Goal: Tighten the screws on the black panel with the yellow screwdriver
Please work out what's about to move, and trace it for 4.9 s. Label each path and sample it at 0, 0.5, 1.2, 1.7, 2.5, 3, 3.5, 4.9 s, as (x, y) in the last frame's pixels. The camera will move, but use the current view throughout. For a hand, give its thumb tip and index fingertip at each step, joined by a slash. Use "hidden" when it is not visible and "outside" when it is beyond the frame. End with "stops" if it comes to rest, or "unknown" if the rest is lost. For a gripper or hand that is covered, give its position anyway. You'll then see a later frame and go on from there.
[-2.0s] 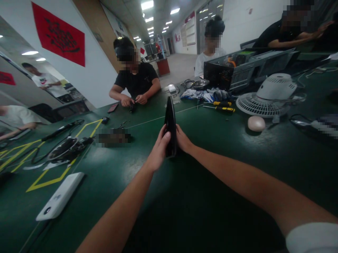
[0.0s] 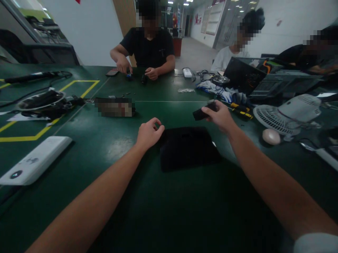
small black plastic stand neck: (204, 112) (191, 123) (183, 128) (188, 120) (195, 119) hidden hidden hidden
left hand: (162, 127)/(161, 127) (161, 125)/(160, 126) (162, 126)/(160, 126) (161, 126)/(160, 127) (162, 127)/(161, 128) (163, 128)/(161, 128) (163, 126)/(161, 127) (191, 135)/(198, 130)
right hand: (201, 108)/(206, 108) (191, 130)/(185, 126) (185, 133)/(182, 131) (185, 128)/(181, 123) (192, 129)/(184, 119) (186, 137)/(173, 133) (201, 116)/(198, 108) (217, 129)/(209, 126)

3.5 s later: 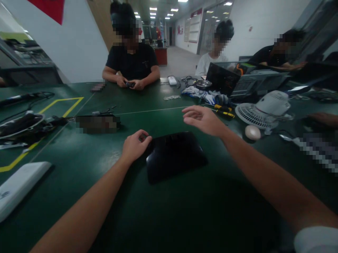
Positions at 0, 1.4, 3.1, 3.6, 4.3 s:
black plastic panel: (176, 157) (180, 155) (165, 141) (168, 135) (172, 138)
left hand: (150, 137)/(149, 138) (177, 143)/(184, 136) (147, 142)/(153, 133) (157, 142)/(153, 134) (162, 139)/(156, 133)
right hand: (183, 124)/(181, 116) (204, 133)/(197, 131) (190, 141)/(175, 133) (195, 137)/(181, 130) (177, 128)/(173, 117)

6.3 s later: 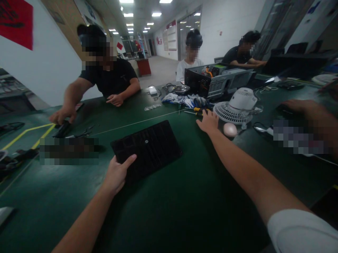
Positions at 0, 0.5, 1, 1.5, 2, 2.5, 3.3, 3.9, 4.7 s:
black plastic panel: (147, 151) (148, 145) (148, 144) (147, 144) (146, 144) (144, 145) (141, 150) stops
yellow and black screwdriver: (197, 114) (191, 122) (176, 105) (161, 127) (155, 127) (155, 130) (153, 132) stops
small silver screw: (146, 141) (147, 137) (148, 135) (145, 135) (145, 134) (138, 137) (136, 140) stops
left hand: (137, 156)/(131, 148) (136, 147)/(130, 143) (136, 147)/(132, 144) (135, 147)/(131, 145) (134, 147)/(130, 145) (133, 149)/(129, 148) (134, 157)/(130, 153) stops
right hand: (197, 120)/(203, 111) (192, 124)/(192, 120) (179, 111)/(180, 105) (171, 128)/(168, 126) (164, 129)/(161, 125) (164, 131)/(161, 128) (161, 132)/(158, 129) (158, 130)/(161, 130) (158, 132)/(160, 132)

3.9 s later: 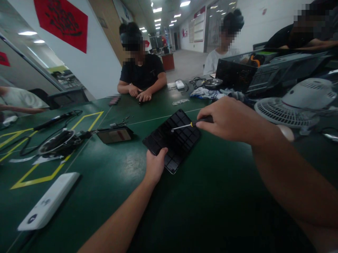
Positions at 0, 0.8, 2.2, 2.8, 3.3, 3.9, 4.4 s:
right hand: (198, 123)/(199, 123) (197, 125)/(197, 125) (202, 127)/(196, 126) (202, 131)/(198, 126) (203, 123)/(202, 121) (202, 122)/(196, 119) (202, 121)/(194, 118)

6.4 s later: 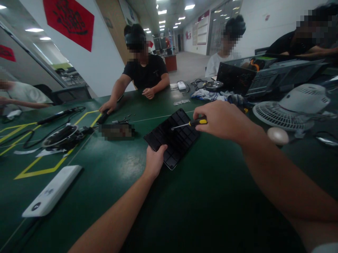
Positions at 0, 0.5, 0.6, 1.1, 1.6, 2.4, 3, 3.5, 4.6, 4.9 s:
black plastic panel: (172, 138) (172, 138) (172, 139) (172, 138) (172, 138) (172, 138) (172, 137) (167, 144) stops
yellow and black screwdriver: (194, 123) (193, 122) (194, 124) (195, 121) (193, 118) (196, 124) (216, 121) (218, 124) stops
small silver screw: (172, 129) (172, 128) (172, 129) (172, 128) (173, 128) (171, 129) (170, 128) (165, 134) stops
left hand: (166, 145)/(162, 142) (166, 145)/(163, 141) (166, 145)/(163, 141) (166, 145)/(163, 141) (166, 145)/(163, 141) (165, 144)/(162, 140) (165, 142)/(162, 137) (154, 148)/(150, 144) stops
right hand: (199, 124)/(196, 121) (199, 123)/(195, 121) (197, 125)/(196, 123) (200, 121)/(197, 117) (200, 117)/(194, 117) (198, 124)/(199, 127) (215, 125)/(214, 127) (215, 127)/(214, 129) stops

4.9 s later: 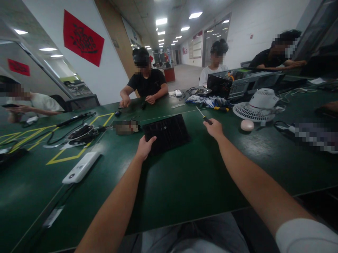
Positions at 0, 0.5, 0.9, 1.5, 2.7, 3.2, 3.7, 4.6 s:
yellow and black screwdriver: (205, 119) (206, 119) (206, 119) (206, 119) (191, 104) (187, 115) (182, 116) (180, 115)
right hand: (204, 122)/(204, 124) (204, 122)/(205, 124) (204, 122)/(205, 124) (203, 122)/(205, 124) (189, 109)/(189, 103) (188, 115)/(190, 114) (184, 118)/(182, 116) (181, 114)/(179, 114)

